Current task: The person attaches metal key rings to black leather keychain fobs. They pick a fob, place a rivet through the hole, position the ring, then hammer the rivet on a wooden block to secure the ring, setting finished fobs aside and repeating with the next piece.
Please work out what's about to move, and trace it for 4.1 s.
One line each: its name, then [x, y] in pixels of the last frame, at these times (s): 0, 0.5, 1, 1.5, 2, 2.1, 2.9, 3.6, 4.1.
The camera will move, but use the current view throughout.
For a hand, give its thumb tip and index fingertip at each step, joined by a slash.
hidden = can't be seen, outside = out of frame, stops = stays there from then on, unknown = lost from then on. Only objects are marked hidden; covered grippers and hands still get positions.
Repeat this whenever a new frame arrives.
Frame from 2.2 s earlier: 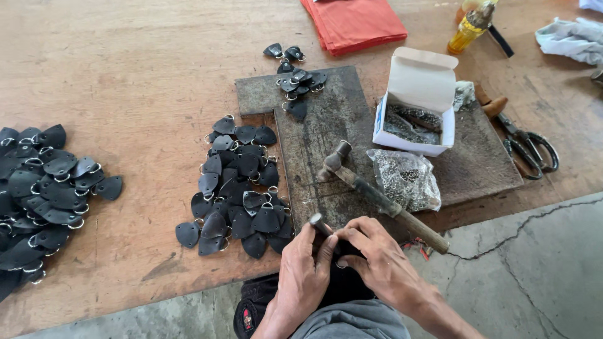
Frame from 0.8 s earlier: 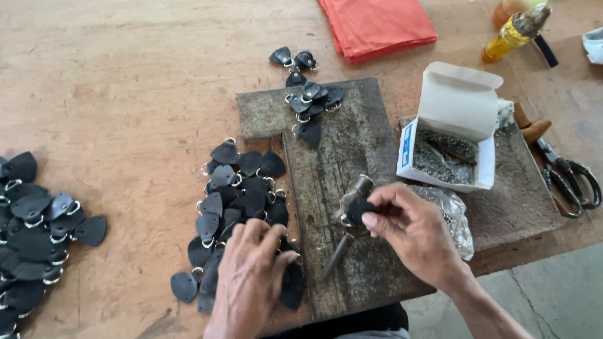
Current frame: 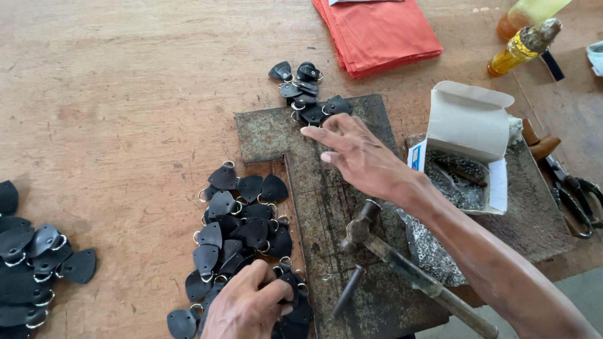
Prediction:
black leather fob with ring: [287, 294] [354, 305] [429, 321] [442, 315] [461, 338] outside [454, 305] [438, 250] [437, 255]
left hand: [285, 310]/[286, 295] [342, 314]/[342, 301] [413, 329]/[416, 315] [423, 317]/[428, 309] [430, 337]/[447, 332] [430, 338]/[449, 334] [430, 308]/[445, 293] [429, 263]/[426, 256] [429, 271]/[427, 261]
right hand: [322, 160]/[303, 134] [465, 268]/[461, 255] [472, 262]/[469, 259] [476, 266]/[479, 261] [473, 320]/[463, 313] [475, 326]/[464, 315] [478, 320]/[469, 292] [475, 183]/[469, 183] [496, 242]/[497, 241]

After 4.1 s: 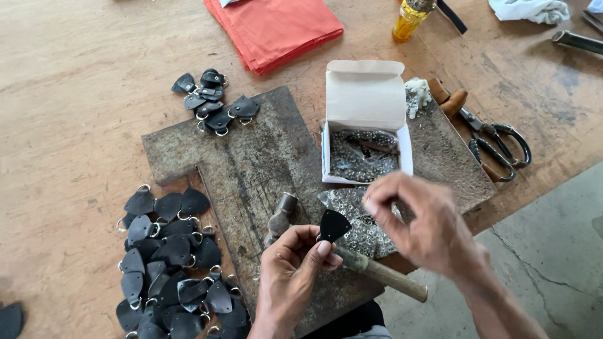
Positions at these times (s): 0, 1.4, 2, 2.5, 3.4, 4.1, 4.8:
ball-peen hammer with wooden handle: [349, 260] [349, 260] [349, 260] [349, 260] [349, 260] [345, 261] outside
steel rivet-setting punch: [276, 276] [276, 276] [275, 286] [270, 312] outside outside outside
black leather fob with ring: [333, 226] [332, 261] [315, 305] [301, 315] outside outside outside
left hand: [325, 243]/[327, 234] [320, 292]/[321, 276] [273, 305]/[257, 286] outside/[272, 328] outside outside outside
right hand: [367, 202]/[369, 200] [334, 277]/[340, 264] [317, 321]/[302, 297] outside outside [306, 317]/[318, 282] outside

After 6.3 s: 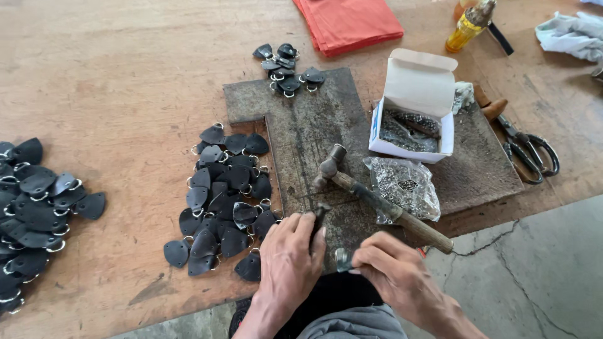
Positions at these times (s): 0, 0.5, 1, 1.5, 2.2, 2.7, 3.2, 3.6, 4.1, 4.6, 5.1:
black leather fob with ring: [347, 259] [353, 228] [315, 121] [324, 71] [311, 61] stops
black leather fob with ring: hidden hidden hidden hidden [291, 184] [346, 200] [373, 201] [384, 198] [397, 204] [397, 177] [387, 150]
left hand: [321, 230]/[314, 223] [319, 229]/[308, 209] [253, 257]/[258, 230] [256, 241]/[251, 236] [286, 191]/[280, 168] [341, 206]/[338, 192] [364, 207]/[365, 194] [369, 205]/[373, 197] [377, 207]/[385, 200] [380, 186]/[394, 168] [383, 157]/[382, 156]
right hand: [355, 268]/[358, 257] [358, 225]/[363, 216] [334, 132]/[331, 115] [294, 96]/[291, 84] [348, 141]/[343, 127] [407, 178]/[404, 172] [410, 177]/[407, 172] [417, 176]/[411, 169] [405, 201]/[404, 182] [412, 192]/[408, 168] [416, 117]/[413, 117]

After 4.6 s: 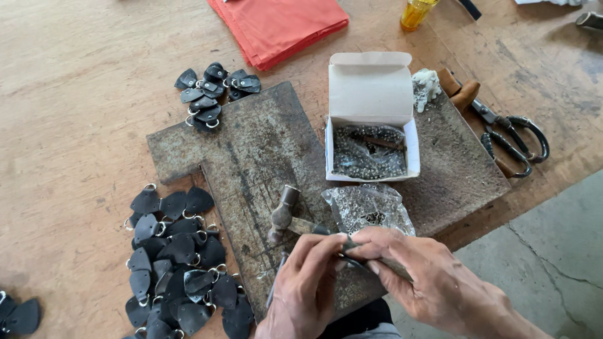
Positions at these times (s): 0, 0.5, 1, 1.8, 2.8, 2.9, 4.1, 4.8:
ball-peen hammer with wooden handle: [334, 237] [334, 237] [334, 237] [334, 237] [334, 237] [334, 237] [334, 237] [357, 244]
steel rivet-setting punch: [276, 281] hidden hidden hidden [276, 274] [270, 281] [302, 324] outside
black leather fob with ring: [351, 254] [341, 198] [339, 193] [339, 202] [295, 338] outside outside outside
left hand: [333, 265]/[343, 247] [336, 216]/[337, 210] [332, 212]/[335, 208] [342, 230]/[341, 220] [275, 302]/[261, 298] [271, 311]/[262, 303] outside outside
right hand: [371, 269]/[361, 241] [374, 143]/[370, 143] [373, 146]/[368, 145] [345, 217]/[342, 200] [305, 326]/[291, 306] [314, 338]/[301, 318] outside [310, 295]/[321, 272]

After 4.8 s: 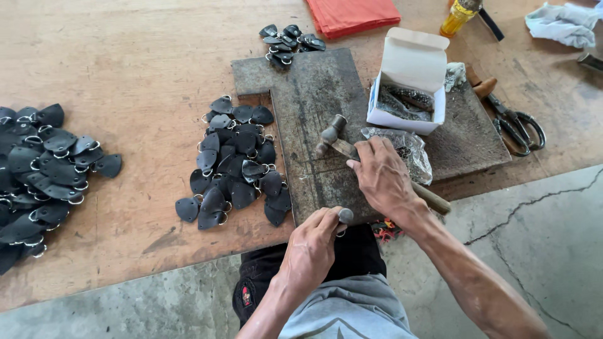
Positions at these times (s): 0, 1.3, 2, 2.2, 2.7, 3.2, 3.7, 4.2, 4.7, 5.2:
steel rivet-setting punch: [343, 219] [322, 203] [318, 184] [315, 164] [329, 149] [317, 145] [317, 145] [317, 145] [317, 145] hidden
black leather fob with ring: [340, 229] [340, 229] [344, 201] [352, 176] [347, 141] [285, 33] [282, 26] [286, 41] stops
black leather fob with ring: hidden hidden hidden hidden hidden hidden hidden [277, 175] [342, 132] [368, 132]
left hand: [338, 228]/[345, 212] [325, 215]/[324, 208] [328, 187]/[325, 180] [320, 170]/[314, 159] [331, 158]/[324, 139] [281, 124]/[274, 106] [271, 168]/[279, 158] [283, 188]/[279, 158] [346, 139]/[334, 128] [362, 135]/[358, 126]
right hand: [348, 162]/[358, 151] [351, 175]/[352, 148] [341, 220]/[346, 197] [355, 197]/[360, 186] [355, 158]/[358, 145] [314, 87]/[309, 76] [279, 53]/[277, 33] [328, 95]/[320, 82] [402, 129]/[400, 127] [400, 132]/[398, 128]

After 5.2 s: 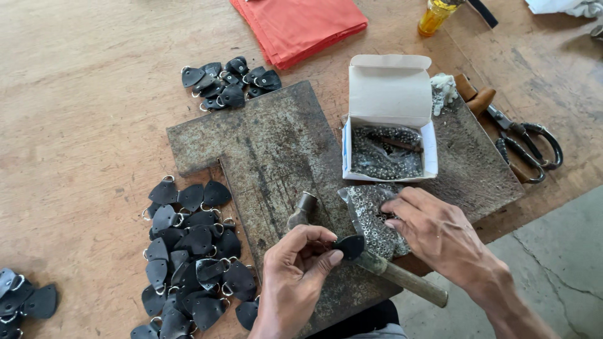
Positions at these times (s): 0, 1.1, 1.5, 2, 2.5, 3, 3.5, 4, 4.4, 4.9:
black leather fob with ring: [349, 248] [388, 255] [388, 258] [384, 237] [374, 212] [362, 192] [361, 192] [360, 206] [356, 257] [344, 313]
left hand: [342, 255]/[335, 239] [355, 257]/[373, 247] [352, 258]/[379, 248] [366, 237]/[375, 222] [364, 221]/[358, 215] [357, 205]/[356, 201] [355, 205]/[356, 199] [357, 225]/[357, 215] [353, 273]/[342, 260] [308, 310]/[288, 292]
right hand: [390, 221]/[388, 211] [396, 243]/[388, 237] [390, 253]/[386, 237] [399, 240]/[393, 212] [396, 140]/[393, 143] [394, 144]/[391, 138] [386, 162]/[387, 159] [366, 221]/[363, 215] [363, 268]/[370, 253] [357, 310]/[340, 296]

